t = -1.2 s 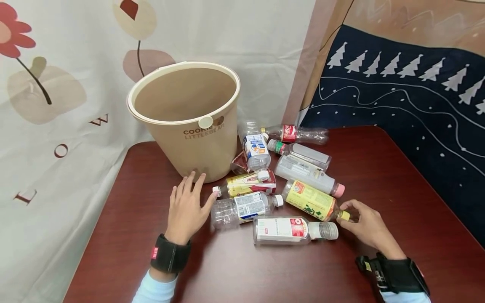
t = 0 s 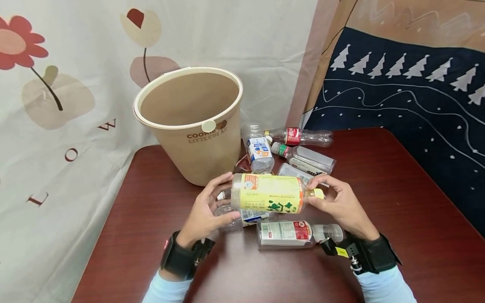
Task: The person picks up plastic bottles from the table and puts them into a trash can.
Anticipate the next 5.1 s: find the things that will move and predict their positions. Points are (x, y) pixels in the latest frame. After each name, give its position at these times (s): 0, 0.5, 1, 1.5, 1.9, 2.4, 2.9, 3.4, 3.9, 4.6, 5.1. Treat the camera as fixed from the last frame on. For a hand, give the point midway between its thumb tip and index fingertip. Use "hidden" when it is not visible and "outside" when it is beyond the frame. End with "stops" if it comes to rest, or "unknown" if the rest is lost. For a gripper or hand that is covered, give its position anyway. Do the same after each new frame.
yellow-label bottle with yellow cap: (273, 194) (263, 198) (262, 197) (253, 195) (198, 153) (153, 91) (173, 94) (182, 109) hidden hidden hidden
white bottle with pink cap: (294, 173) (294, 173) (294, 173) (294, 173) (294, 173) (312, 187) (311, 188) (313, 189) (315, 189) (318, 187) (324, 177)
left hand: (236, 194) (234, 199) (232, 197) (223, 195) (165, 156) (123, 87) (158, 82) (183, 105) (187, 110) (181, 105) (153, 91)
right hand: (309, 197) (301, 197) (298, 197) (297, 193) (326, 190) (339, 194) (340, 198) (340, 200) (338, 200) (341, 196) (345, 190)

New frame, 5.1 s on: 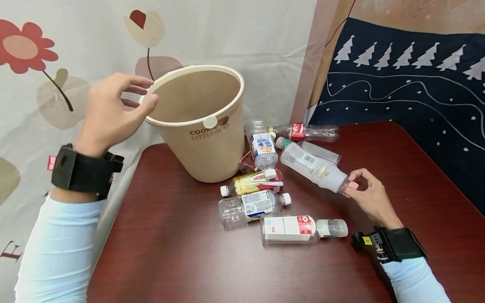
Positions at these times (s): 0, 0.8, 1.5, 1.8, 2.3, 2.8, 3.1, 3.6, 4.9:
white bottle with pink cap: (317, 168) (299, 173) (280, 192) (273, 194) (264, 194) (265, 194) (265, 196) (251, 180) (162, 86)
clear bottle with green neck band and dark-striped white label: (318, 153) (318, 153) (318, 153) (318, 153) (318, 153) (318, 153) (318, 153) (318, 153) (311, 161)
left hand: (153, 88) (192, 167) (233, 190) (237, 194) (237, 198) (235, 197) (233, 196) (218, 182) (135, 81)
right hand: (349, 185) (341, 185) (326, 197) (319, 197) (313, 195) (311, 195) (310, 196) (317, 180) (325, 167)

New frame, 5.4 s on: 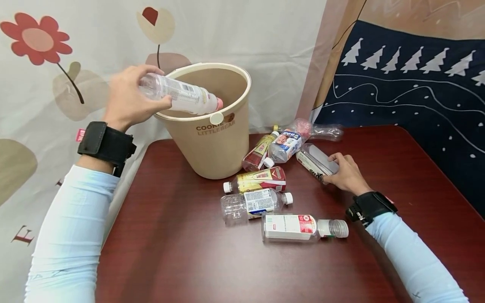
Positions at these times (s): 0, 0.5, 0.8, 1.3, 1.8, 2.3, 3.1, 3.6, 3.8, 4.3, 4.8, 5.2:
white bottle with pink cap: (180, 94) (212, 109) stops
clear bottle with green neck band and dark-striped white label: (315, 162) (315, 162) (316, 162) (318, 160) (324, 159) (322, 169) (315, 177) (298, 186) (291, 187) (279, 192) stops
left hand: (164, 84) (175, 83) (177, 87) (178, 102) (214, 164) (236, 187) (244, 190) (244, 186) (243, 186) (245, 193) (242, 191) (239, 190)
right hand: (329, 170) (330, 169) (330, 169) (333, 165) (339, 158) (345, 163) (349, 169) (336, 178) (329, 180) (317, 184) stops

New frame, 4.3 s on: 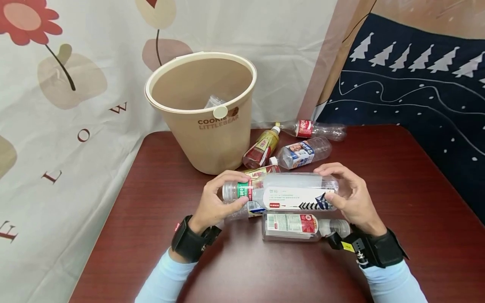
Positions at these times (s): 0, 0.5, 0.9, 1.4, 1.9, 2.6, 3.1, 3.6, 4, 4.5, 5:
clear bottle with green neck band and dark-striped white label: (283, 192) (281, 191) (282, 189) (285, 189) (275, 182) (221, 114) (185, 78) (180, 76) (191, 87) (174, 108) (174, 108)
clear bottle with red and white label: (302, 226) (302, 226) (302, 226) (302, 226) (302, 226) (302, 226) (301, 229) (297, 226) (293, 229) (288, 224) (283, 218)
left hand: (248, 192) (246, 190) (242, 189) (238, 190) (225, 186) (166, 126) (141, 78) (145, 65) (164, 76) (184, 84) (185, 91)
right hand: (324, 185) (322, 185) (324, 183) (326, 182) (337, 181) (337, 223) (333, 230) (333, 223) (330, 219) (330, 215) (327, 209)

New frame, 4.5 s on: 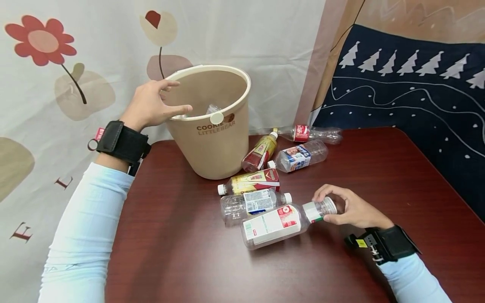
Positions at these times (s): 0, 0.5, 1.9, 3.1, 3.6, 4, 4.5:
clear bottle with red and white label: (285, 223) (280, 217) (279, 190) (274, 191) (269, 188) (254, 179) (224, 153)
left hand: (184, 94) (185, 99) (232, 183) (237, 193) (232, 190) (216, 182) (184, 158)
right hand: (325, 212) (321, 207) (320, 190) (315, 190) (310, 189) (304, 187) (292, 194)

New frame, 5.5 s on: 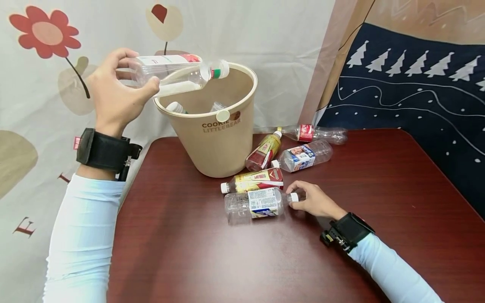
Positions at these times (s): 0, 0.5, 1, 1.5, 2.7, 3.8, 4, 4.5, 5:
clear bottle with red and white label: (176, 72) (185, 86) (196, 104) stops
clear bottle with white cap and blue, yellow and white label: (259, 205) (267, 206) (267, 207) (267, 205) (267, 188) (264, 187) (264, 187) (261, 188) (257, 189)
left hand: (147, 67) (167, 73) (176, 76) (174, 86) (223, 183) (237, 197) (236, 197) (235, 198) (232, 196)
right hand: (291, 201) (298, 204) (298, 206) (297, 206) (306, 194) (311, 195) (311, 194) (309, 196) (307, 193)

